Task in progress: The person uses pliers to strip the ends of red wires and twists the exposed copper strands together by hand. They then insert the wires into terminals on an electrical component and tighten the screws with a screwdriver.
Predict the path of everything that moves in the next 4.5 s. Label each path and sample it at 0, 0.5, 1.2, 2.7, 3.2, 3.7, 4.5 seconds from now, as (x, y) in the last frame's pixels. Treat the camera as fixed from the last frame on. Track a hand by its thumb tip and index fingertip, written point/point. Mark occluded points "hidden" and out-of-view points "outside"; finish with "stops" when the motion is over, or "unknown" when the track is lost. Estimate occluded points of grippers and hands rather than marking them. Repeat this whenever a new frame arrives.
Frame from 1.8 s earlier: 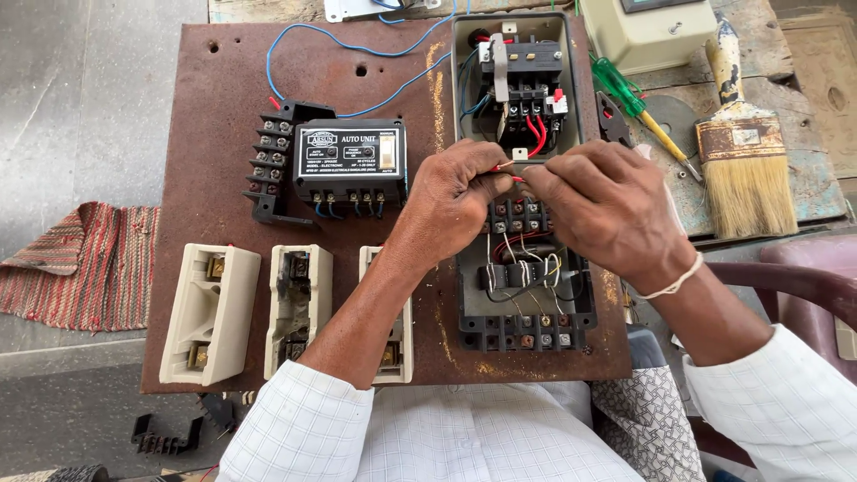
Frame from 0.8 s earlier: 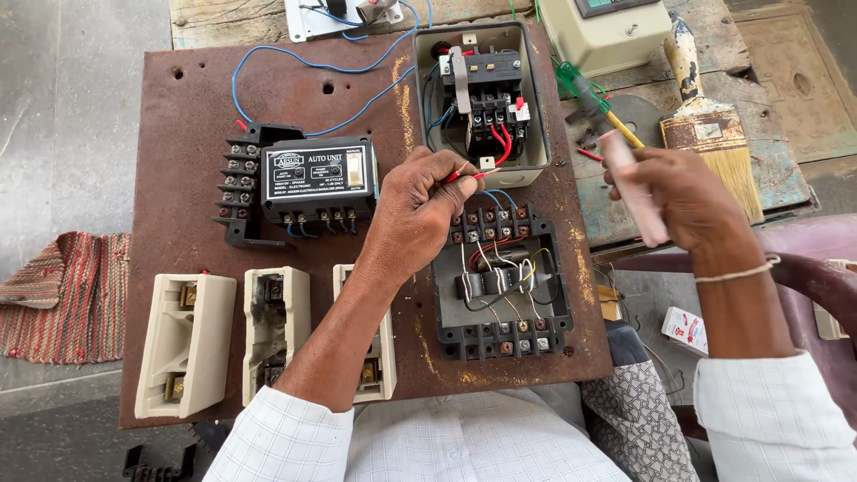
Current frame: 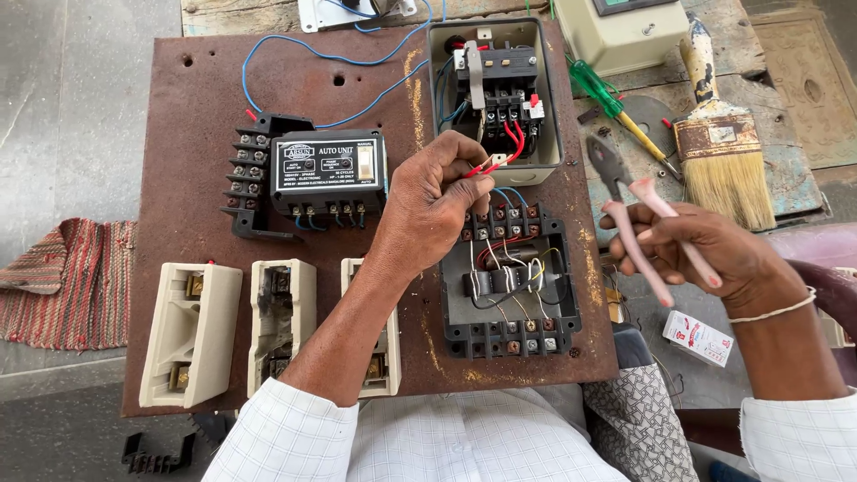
pink-handled pliers: (635, 206) (638, 189) (599, 199) (587, 213) (611, 218) (589, 206) (617, 206)
red wires with stripped ends: (481, 170) (478, 175) (471, 178) (467, 177) stops
left hand: (489, 180)/(489, 168) (488, 179)/(500, 176) (490, 180)/(495, 193) (487, 179)/(488, 195) stops
right hand: (649, 228)/(614, 217) (635, 251)/(608, 200) (615, 225)/(613, 167) (614, 243)/(608, 176) (625, 280)/(613, 270) (614, 241)/(610, 166) (618, 248)/(612, 189)

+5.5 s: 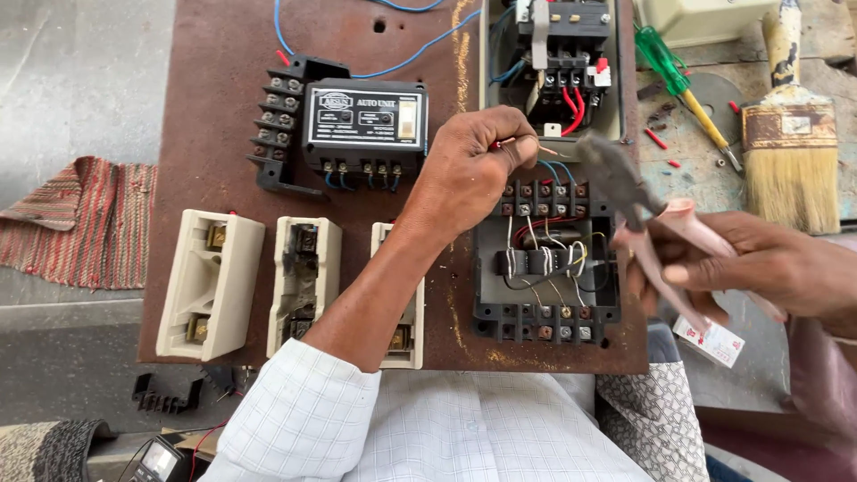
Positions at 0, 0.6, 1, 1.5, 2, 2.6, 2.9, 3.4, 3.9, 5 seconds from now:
pink-handled pliers: (653, 225) (635, 187) (643, 232) (629, 190) (637, 230) (665, 180) (667, 168) (655, 202) (695, 183) (659, 234)
red wires with stripped ends: (512, 145) (501, 147) (506, 149) (502, 148) (505, 154) (532, 148) (545, 172) (542, 176) (548, 171) (553, 179)
left hand: (537, 142)/(539, 156) (524, 143)/(524, 166) (526, 146)/(525, 167) (524, 146)/(528, 165) (531, 159)/(532, 169) (526, 148)/(541, 160) (540, 173)/(554, 190) (539, 178)/(541, 184) (542, 167)/(554, 179) (551, 185)/(549, 200)
right hand: (676, 281)/(629, 268) (660, 225)/(669, 146) (674, 275)/(629, 265) (655, 230)/(658, 145) (707, 247)/(672, 215) (673, 217)/(677, 142) (677, 198)/(687, 121) (684, 217)/(679, 159) (662, 245)/(652, 196) (680, 291)/(639, 271)

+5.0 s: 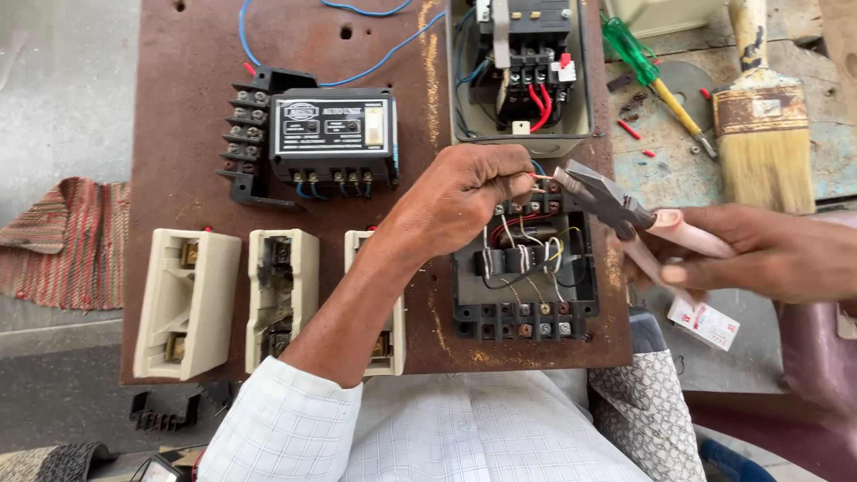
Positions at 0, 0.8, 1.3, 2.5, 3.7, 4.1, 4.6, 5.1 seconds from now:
pink-handled pliers: (648, 229) (642, 199) (644, 230) (635, 233) (665, 125) stops
red wires with stripped ends: (537, 177) (526, 177) (527, 169) (519, 164) (478, 138) (477, 150) (480, 169) (520, 153)
left hand: (535, 183)/(533, 199) (529, 181)/(523, 203) (527, 168)/(527, 190) (524, 169)/(520, 189) (478, 110)/(473, 110) (479, 121)/(477, 120) (474, 127)/(468, 133) (504, 153)/(509, 128)
right hand: (670, 286)/(630, 267) (670, 232)/(664, 159) (670, 272)/(625, 268) (669, 252)/(625, 257) (641, 134)/(674, 109) (474, 196)/(488, 152) (495, 190)/(493, 162) (529, 168)/(543, 156)

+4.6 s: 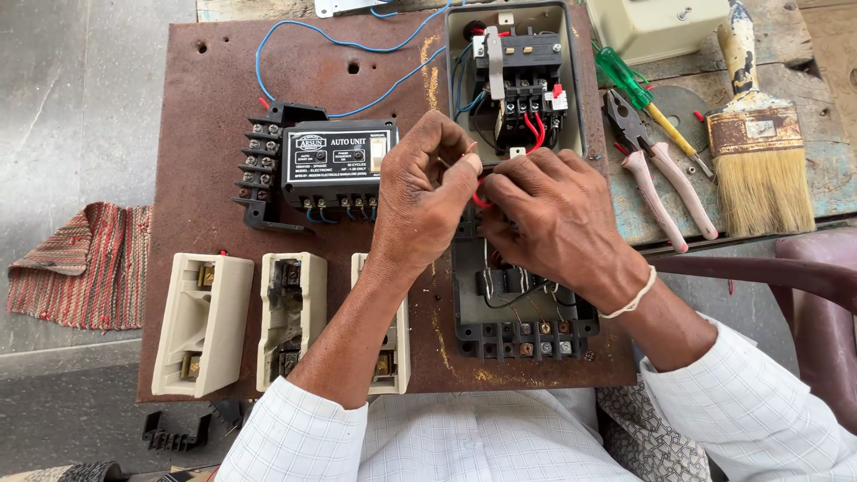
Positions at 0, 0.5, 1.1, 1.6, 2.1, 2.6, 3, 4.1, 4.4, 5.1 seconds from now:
red wires with stripped ends: (479, 195) (518, 181) (523, 167) (515, 160) (520, 179) (543, 176) (547, 172) (528, 175) (522, 180) (515, 167)
left hand: (473, 158)/(467, 163) (501, 181)/(506, 157) (506, 188)/(523, 168) (499, 167)/(515, 147) (481, 207)/(523, 150) (522, 198)/(549, 171) (523, 190)/(537, 179) (502, 186)/(509, 172) (500, 189)/(512, 173) (497, 173)/(512, 152)
right hand: (495, 215)/(493, 189) (528, 194)/(540, 182) (541, 164)/(532, 149) (530, 171)/(536, 157) (555, 192)/(559, 181) (556, 184)/(547, 180) (551, 180)/(551, 172) (556, 180)/(554, 187) (537, 186)/(544, 171) (525, 177)/(538, 180)

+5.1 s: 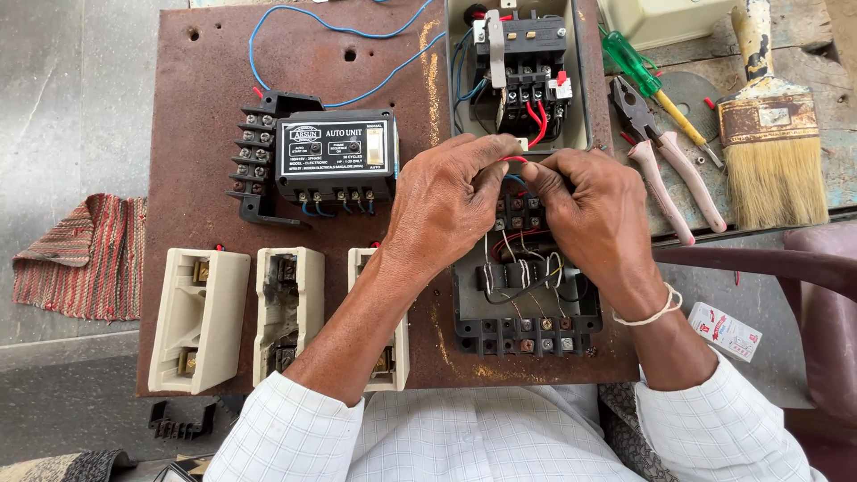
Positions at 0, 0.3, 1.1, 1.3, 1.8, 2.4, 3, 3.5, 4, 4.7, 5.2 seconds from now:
red wires with stripped ends: (516, 159) (506, 170) (506, 176) (507, 176) (508, 175) (505, 182) stops
left hand: (497, 166)/(512, 144) (487, 162)/(498, 152) (495, 167)/(497, 159) (496, 168)/(497, 158) (494, 166)/(497, 158) (497, 179)/(499, 160) (498, 185)/(503, 158) (498, 179)/(501, 155) (494, 200)/(499, 179) (492, 195)/(502, 174) (493, 194)/(500, 171)
right hand: (526, 170)/(541, 172) (567, 148)/(569, 182) (543, 197)/(522, 176) (545, 203)/(523, 179) (542, 203)/(521, 181) (538, 211)/(519, 183) (537, 208)/(520, 184) (535, 207)/(518, 184) (533, 211)/(517, 184) (501, 266)/(565, 184) (517, 243)/(555, 181)

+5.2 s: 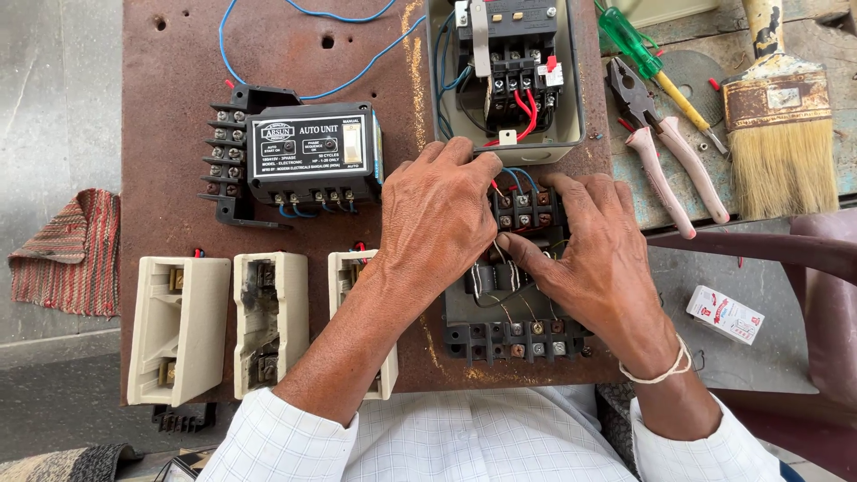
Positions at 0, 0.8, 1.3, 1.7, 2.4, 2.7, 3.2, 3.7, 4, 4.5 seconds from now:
left hand: (482, 193)/(490, 168) (481, 187)/(486, 159) (487, 217)/(489, 168) (482, 208)/(486, 174) (480, 204)/(490, 172) (483, 209)/(495, 174) (486, 208)/(492, 187) (486, 205)/(497, 181) (485, 210)/(494, 185) (488, 202)/(499, 179)
right hand: (509, 245)/(549, 178) (512, 238)/(508, 181) (508, 240)/(505, 186) stops

